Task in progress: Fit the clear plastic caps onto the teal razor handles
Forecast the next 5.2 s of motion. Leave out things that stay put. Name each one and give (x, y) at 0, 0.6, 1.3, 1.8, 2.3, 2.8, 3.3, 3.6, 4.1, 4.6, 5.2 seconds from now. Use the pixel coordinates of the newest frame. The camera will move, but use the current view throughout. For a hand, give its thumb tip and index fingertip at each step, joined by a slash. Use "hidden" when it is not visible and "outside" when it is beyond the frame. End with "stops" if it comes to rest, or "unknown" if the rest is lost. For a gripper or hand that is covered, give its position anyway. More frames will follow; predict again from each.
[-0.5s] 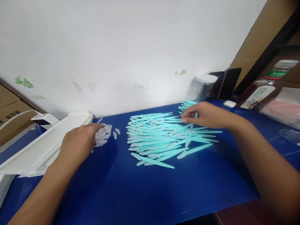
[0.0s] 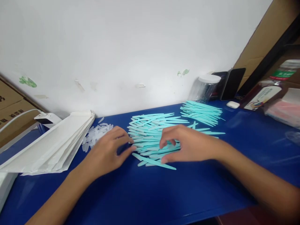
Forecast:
teal razor handle: (154, 162) (151, 150) (152, 138) (156, 137) (158, 139) (156, 147) (157, 153) (158, 142) (161, 143) (164, 149) (166, 156)
teal razor handle: hidden hidden hidden hidden hidden hidden (161, 143) (170, 122) (165, 146) (158, 146) (156, 145)
left hand: (133, 146)/(133, 142) (138, 152)/(141, 148) (138, 146)/(137, 148) (138, 148)/(139, 150) (138, 149)/(140, 150) (147, 161)/(146, 160) (150, 165)/(149, 168) (139, 152)/(143, 150) (142, 154)/(145, 154) (143, 158)/(144, 160) (147, 164)/(149, 165)
right hand: (164, 162)/(162, 150) (157, 153)/(161, 153) (157, 139)/(156, 141) (158, 142)/(155, 136) (164, 150)/(165, 149) (159, 150)/(156, 149) (158, 146)/(157, 146) (166, 118)/(164, 127) (162, 147)/(165, 144) (164, 149)/(163, 147) (159, 146)/(159, 146)

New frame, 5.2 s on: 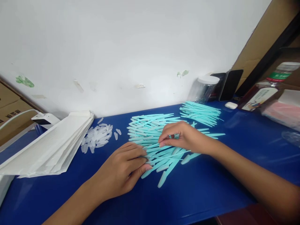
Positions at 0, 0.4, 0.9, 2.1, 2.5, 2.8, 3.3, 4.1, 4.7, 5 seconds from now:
teal razor handle: (166, 157) (169, 165) (169, 164) (166, 157) (166, 163) (167, 165) (152, 138) (153, 142) (153, 142) (156, 138)
teal razor handle: (157, 146) (160, 145) (158, 147) (158, 145) (158, 143) (160, 134) (199, 98) hidden hidden hidden
teal razor with clear cap: (195, 155) (195, 155) (195, 155) hidden (196, 157) (201, 158) stops
left hand: (148, 165)/(150, 166) (149, 169)/(152, 170) (149, 169)/(151, 171) (148, 167)/(151, 168) (150, 168)/(150, 172) (151, 169)/(151, 172) (138, 153)/(139, 154) (141, 152)/(143, 151) stops
right hand: (160, 147)/(160, 147) (161, 137)/(164, 139) (163, 140)/(166, 140) (162, 152)/(162, 151) (163, 147)/(163, 148) (170, 137)/(168, 138) (202, 103)/(203, 103) (161, 148)/(157, 148) (161, 150)/(159, 151) (162, 142)/(161, 149)

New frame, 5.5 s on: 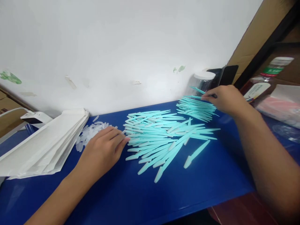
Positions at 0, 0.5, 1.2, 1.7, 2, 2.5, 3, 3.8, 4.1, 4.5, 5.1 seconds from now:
teal razor handle: (202, 92) (197, 101) hidden hidden hidden hidden hidden hidden hidden hidden hidden
teal razor handle: hidden hidden hidden hidden hidden (149, 131) (149, 128) (147, 133) (148, 134) (150, 140) (159, 151)
teal razor handle: hidden hidden hidden hidden hidden hidden hidden hidden hidden (161, 128) (160, 134)
left hand: (128, 140)/(126, 140) (104, 132)/(100, 134) (105, 128)/(107, 126) (119, 134)/(121, 132) (114, 130)/(117, 127) (128, 137)/(130, 135) (132, 138)/(133, 129) (133, 140)/(132, 143) (133, 144)/(135, 141) (134, 144)/(136, 144) (146, 152)/(148, 149)
right hand: (203, 97)/(202, 97) (197, 100)/(197, 99) (180, 105)/(180, 107) (163, 127)/(160, 127) (164, 128)/(160, 124) (158, 133)/(155, 131) (158, 131)/(155, 132) (155, 135)/(150, 135) (156, 134)/(151, 135) (159, 129)/(154, 131) (151, 137)/(147, 140)

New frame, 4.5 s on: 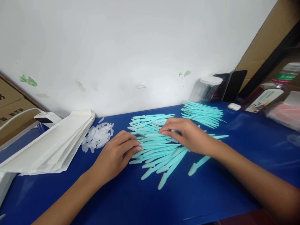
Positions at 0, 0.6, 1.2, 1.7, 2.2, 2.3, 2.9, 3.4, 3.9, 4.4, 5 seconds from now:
teal razor handle: (155, 144) (164, 156) (163, 150) (170, 158) (173, 166) (172, 165) (174, 171) (174, 170) (172, 167) (170, 165) (166, 161)
teal razor handle: (166, 132) (166, 139) (176, 115) (167, 127) (158, 147) (162, 149) (165, 153) (166, 152) (163, 151) (160, 145) (162, 131)
left hand: (139, 148)/(141, 148) (151, 156)/(152, 153) (146, 153)/(153, 150) (149, 158)/(154, 154) (155, 164)/(158, 160) (154, 163)/(157, 159) (153, 166)/(157, 166) (154, 166)/(158, 165) (154, 165)/(157, 162) (151, 163)/(153, 162) (151, 163)/(152, 161)
right hand: (164, 133)/(158, 135) (156, 141)/(152, 144) (178, 122)/(167, 117) (169, 127)/(172, 138) (160, 150)/(152, 150) (160, 144)/(155, 143) (173, 128)/(175, 130) (168, 131)/(169, 134) (161, 143)/(161, 143) (161, 141)/(162, 144) (166, 132)/(163, 138)

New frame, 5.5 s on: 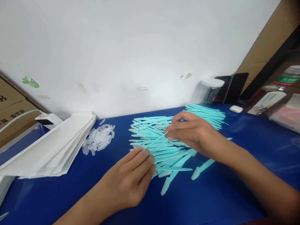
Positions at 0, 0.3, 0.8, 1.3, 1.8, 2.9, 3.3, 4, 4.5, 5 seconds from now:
teal razor handle: (172, 169) (169, 166) (159, 147) (158, 147) (157, 143) (209, 106) hidden hidden hidden hidden
teal razor handle: (165, 134) (175, 123) (205, 105) hidden hidden hidden hidden hidden hidden hidden
left hand: (154, 169)/(155, 169) (151, 167)/(153, 166) (143, 154)/(145, 151) (143, 155)/(146, 152) (145, 155)/(147, 152) (110, 132)/(108, 133) (107, 131)/(106, 130) (141, 149)/(138, 151) (141, 149)/(138, 151) (140, 146)/(137, 146)
right hand: (172, 138)/(169, 142) (181, 126)/(176, 132) (209, 107)/(208, 106) (190, 109)/(188, 110) (163, 149)/(161, 150) (210, 107)/(208, 106) (199, 104)/(198, 104) (161, 146)/(163, 144) (162, 143)/(163, 144) (161, 139)/(156, 140)

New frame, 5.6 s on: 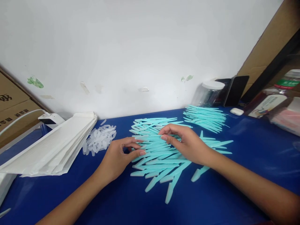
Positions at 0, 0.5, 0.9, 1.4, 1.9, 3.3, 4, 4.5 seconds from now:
teal razor handle: (152, 136) (156, 135) (154, 133) (154, 134) (157, 142) (161, 156) (165, 162) (172, 168)
left hand: (146, 150)/(142, 147) (141, 148)/(145, 146) (141, 150)/(145, 148) (144, 153)/(148, 153) (146, 155)/(152, 154) (146, 159)/(152, 156) (147, 161)/(152, 160) (151, 164)/(155, 165)
right hand: (161, 136)/(160, 138) (160, 137)/(161, 137) (159, 139)/(160, 138) (159, 141)/(160, 139) (162, 139)/(159, 140) (170, 132)/(168, 135) (167, 148)/(160, 143) (164, 145)/(163, 147)

